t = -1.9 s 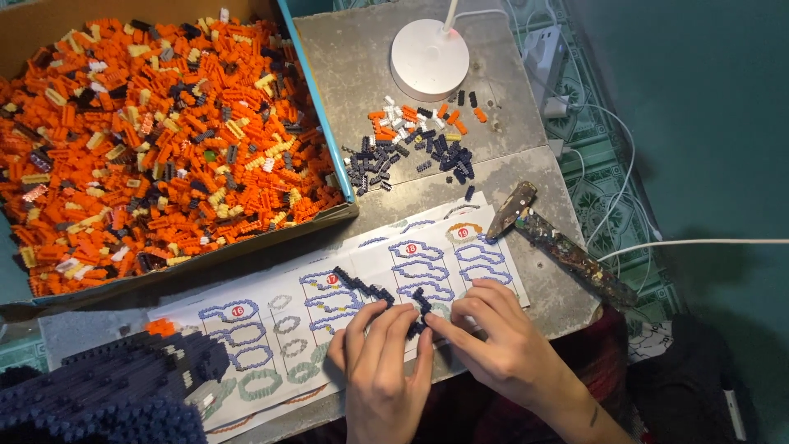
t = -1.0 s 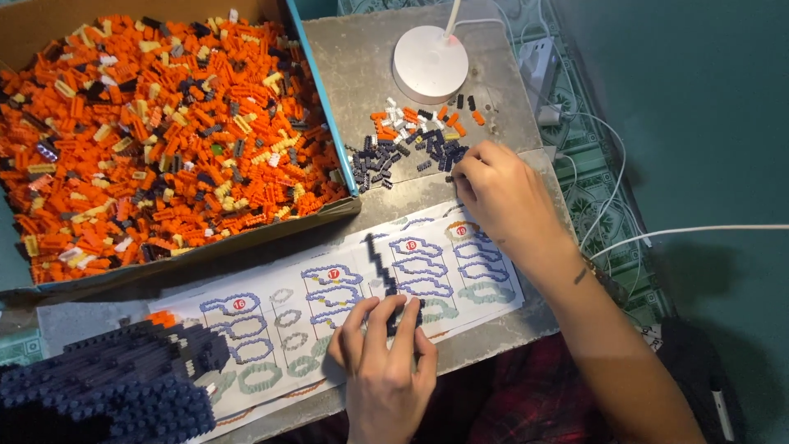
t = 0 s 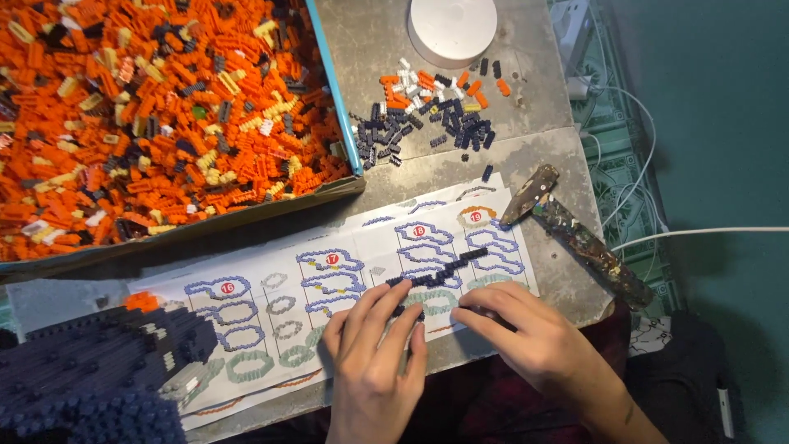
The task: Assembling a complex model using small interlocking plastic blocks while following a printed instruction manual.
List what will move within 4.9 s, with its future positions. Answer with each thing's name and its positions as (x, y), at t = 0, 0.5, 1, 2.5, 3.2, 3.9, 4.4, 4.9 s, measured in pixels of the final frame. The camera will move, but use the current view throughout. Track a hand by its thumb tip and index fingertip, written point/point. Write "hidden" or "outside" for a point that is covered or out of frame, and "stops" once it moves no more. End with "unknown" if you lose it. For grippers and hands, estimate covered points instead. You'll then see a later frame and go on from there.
right hand: (476, 344)/(455, 317) (442, 332)/(438, 317) (442, 335)/(436, 321) (439, 125)/(428, 111) (411, 132)/(396, 129) (465, 325)/(458, 312) (457, 329)/(451, 315) (454, 328)/(450, 315)

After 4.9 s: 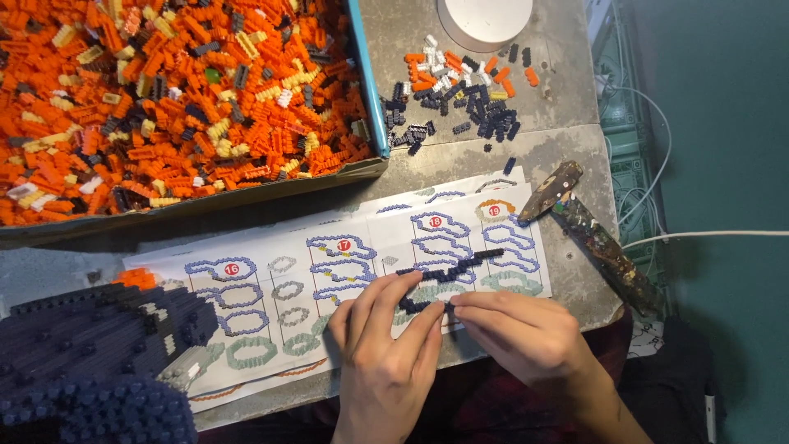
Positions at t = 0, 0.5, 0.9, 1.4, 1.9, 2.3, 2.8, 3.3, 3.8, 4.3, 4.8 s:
dark navy hook-shaped block assembly: (439, 275) (441, 276) (440, 277) (440, 277) (441, 278) (418, 276) (410, 296) (413, 287) (415, 290) (411, 298) (416, 290)
small dark navy brick: (509, 165) (509, 165) (509, 165) (509, 165) (509, 165) (509, 165) (509, 165) (509, 165) (509, 165) (521, 180) (484, 238)
left hand: (438, 328)/(441, 305) (438, 326)/(440, 303) (438, 326)/(440, 303) (439, 327)/(440, 303) (439, 326)/(440, 302) (443, 338)/(422, 305) (443, 333)/(440, 309) (429, 325)/(426, 299) (426, 320)/(431, 296) (448, 328)/(431, 312) (389, 338)/(408, 310)
right hand: (465, 327)/(463, 315) (463, 327)/(461, 316) (462, 330)/(462, 316) (462, 331)/(458, 317) (462, 336)/(453, 316) (462, 321)/(460, 287) (464, 314)/(467, 280) (448, 329)/(464, 275) (521, 232)/(522, 201) (515, 195)/(515, 170) (494, 305)/(497, 287)

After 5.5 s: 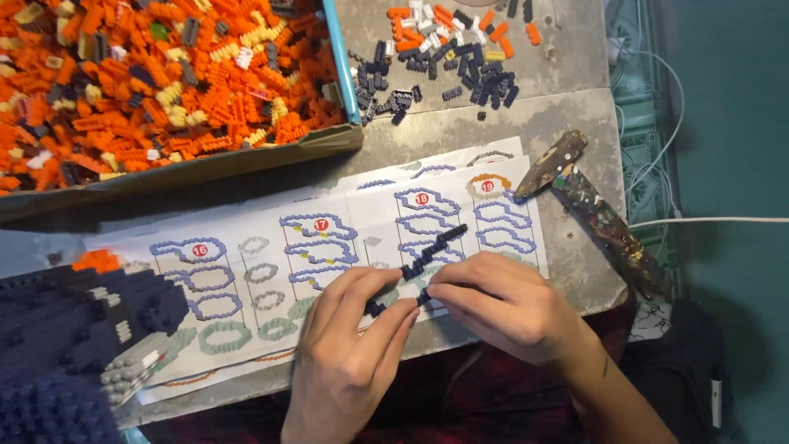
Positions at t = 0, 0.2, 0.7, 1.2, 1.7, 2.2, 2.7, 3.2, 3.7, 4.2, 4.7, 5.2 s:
dark navy hook-shaped block assembly: (412, 270) (413, 271) (412, 272) (403, 269) (401, 296) (404, 301) (413, 300) (413, 291) stops
left hand: (410, 321)/(411, 302) (410, 320)/(411, 302) (411, 322)/(412, 301) (413, 316)/(404, 292) (432, 347)/(429, 314) (339, 323)/(347, 267) (350, 311)/(358, 272) (353, 307)/(358, 277) (349, 309)/(358, 272) (369, 308)/(367, 273) (369, 307)/(366, 274) (367, 304)/(367, 281)
right hand: (445, 310)/(436, 294) (442, 309)/(435, 294) (443, 311)/(433, 296) (452, 311)/(443, 287) (444, 339)/(446, 283) (439, 339)/(447, 289) (450, 351)/(458, 295) (456, 337)/(463, 284) (455, 334)/(463, 281) (452, 334)/(460, 281) (446, 333)/(459, 275) (427, 322)/(449, 240)

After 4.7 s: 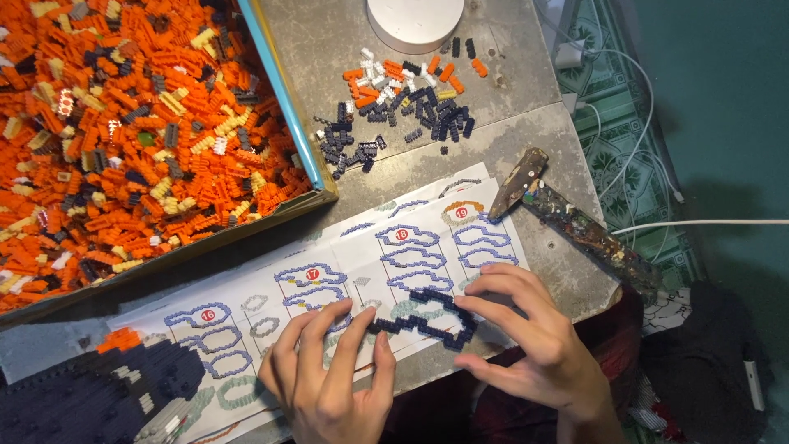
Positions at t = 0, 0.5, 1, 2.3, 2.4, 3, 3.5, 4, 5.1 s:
right hand: (454, 365)/(457, 306) (435, 355)/(443, 275) (466, 357)/(464, 307) (442, 338)/(433, 331) (442, 338)/(432, 329) (438, 347)/(424, 333) (466, 361)/(451, 344) (492, 337)/(483, 328) (487, 325)/(476, 309)

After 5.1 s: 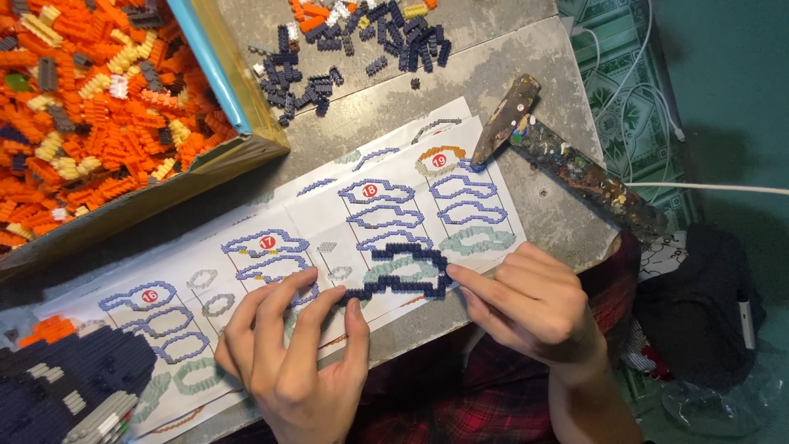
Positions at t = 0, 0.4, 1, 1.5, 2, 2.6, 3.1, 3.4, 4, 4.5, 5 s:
right hand: (466, 289)/(454, 273) (461, 289)/(447, 272) (456, 288)/(440, 272) (456, 288)/(439, 269) (452, 294)/(443, 264) (438, 311)/(446, 260) (433, 319)/(446, 265) stops

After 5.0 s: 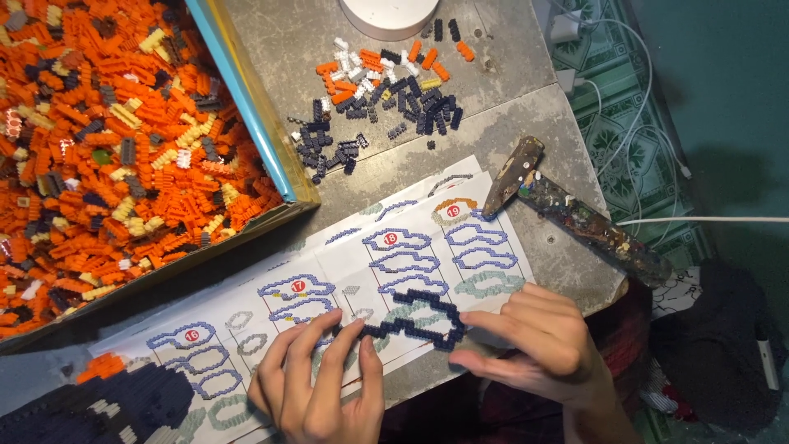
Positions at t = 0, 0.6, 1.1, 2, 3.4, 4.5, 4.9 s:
dark navy hook-shaped block assembly: (409, 322) (408, 321) (408, 321) (408, 320) (410, 322) (418, 339) (419, 335)
left hand: (365, 348)/(362, 330) (365, 348)/(361, 330) (365, 348)/(362, 330) (365, 350)/(362, 328) (368, 351)/(362, 327) (341, 379)/(354, 363) (341, 379)/(366, 349)
right hand: (452, 359)/(466, 321) (452, 359)/(463, 325) (452, 358)/(461, 320) (450, 350)/(455, 309) (448, 353)/(457, 302) (468, 351)/(464, 303) (466, 345)/(462, 298)

